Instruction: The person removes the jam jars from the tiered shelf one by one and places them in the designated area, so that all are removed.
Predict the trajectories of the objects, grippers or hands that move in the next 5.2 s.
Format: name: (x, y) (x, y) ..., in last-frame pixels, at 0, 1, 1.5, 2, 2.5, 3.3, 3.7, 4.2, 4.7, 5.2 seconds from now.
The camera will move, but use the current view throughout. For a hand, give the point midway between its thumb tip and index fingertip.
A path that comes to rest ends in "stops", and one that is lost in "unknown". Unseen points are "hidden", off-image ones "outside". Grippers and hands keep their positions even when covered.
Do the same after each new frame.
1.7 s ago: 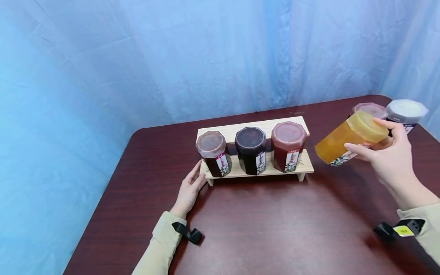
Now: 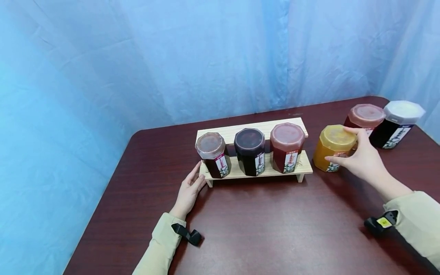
yellow jam jar: (333, 148) (331, 142) (328, 135) (325, 131) (323, 128) stops
right hand: (339, 141) (335, 136) (333, 130) (331, 125) (329, 122) (331, 126) (332, 134) (329, 141) (322, 141) (310, 143)

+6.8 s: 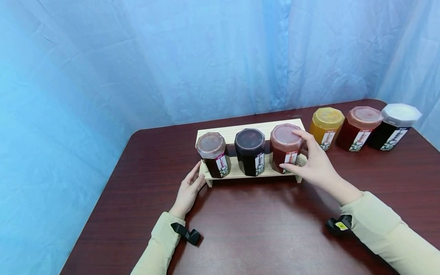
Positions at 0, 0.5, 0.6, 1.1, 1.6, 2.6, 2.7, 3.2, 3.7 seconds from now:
red jam jar: (286, 148) (286, 149) (286, 149) (287, 148) (288, 147) (330, 150) (336, 151) (356, 155) (376, 162)
right hand: (290, 148) (291, 147) (291, 147) (291, 147) (292, 146) (336, 150) (343, 150) (363, 154) (383, 160)

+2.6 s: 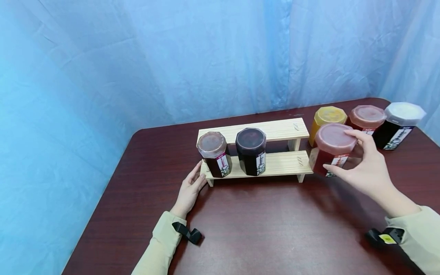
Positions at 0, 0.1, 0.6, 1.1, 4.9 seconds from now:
red jam jar: (332, 150) (339, 151) (359, 155) (379, 162) hidden
right hand: (338, 149) (346, 150) (365, 153) (386, 159) unknown

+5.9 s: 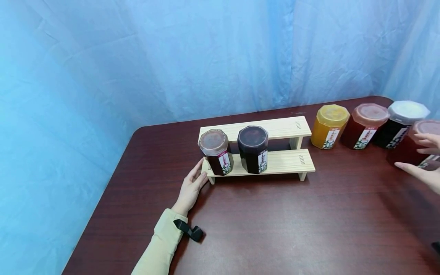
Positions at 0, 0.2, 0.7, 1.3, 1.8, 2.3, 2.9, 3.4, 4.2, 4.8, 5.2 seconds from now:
dark purple jam jar with dark lid: (253, 150) (253, 150) (253, 150) (253, 150) (253, 150) (253, 150) (253, 149) (252, 150) (253, 149) (256, 154) (260, 156)
right hand: (408, 145) (384, 150) (344, 156) (316, 153) (287, 146) (267, 149) (261, 151) (259, 150) (259, 150) (263, 156) (267, 158)

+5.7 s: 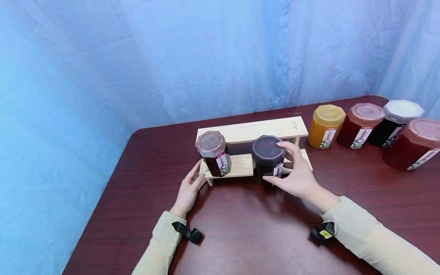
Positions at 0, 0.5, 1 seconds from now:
dark purple jam jar with dark lid: (268, 160) (286, 159) (304, 156)
right hand: (275, 161) (293, 159) (312, 156)

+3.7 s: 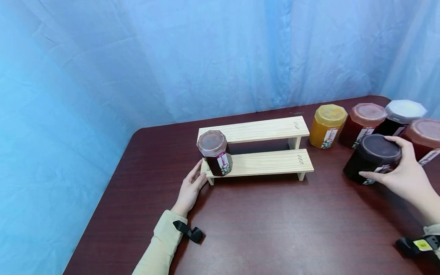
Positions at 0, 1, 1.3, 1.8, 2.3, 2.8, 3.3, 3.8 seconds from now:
dark purple jam jar with dark lid: (371, 159) (374, 156) (376, 151) (377, 148) stops
right hand: (378, 155) (383, 151) (386, 147) (388, 142) (387, 143) (395, 145) (386, 149) (351, 156)

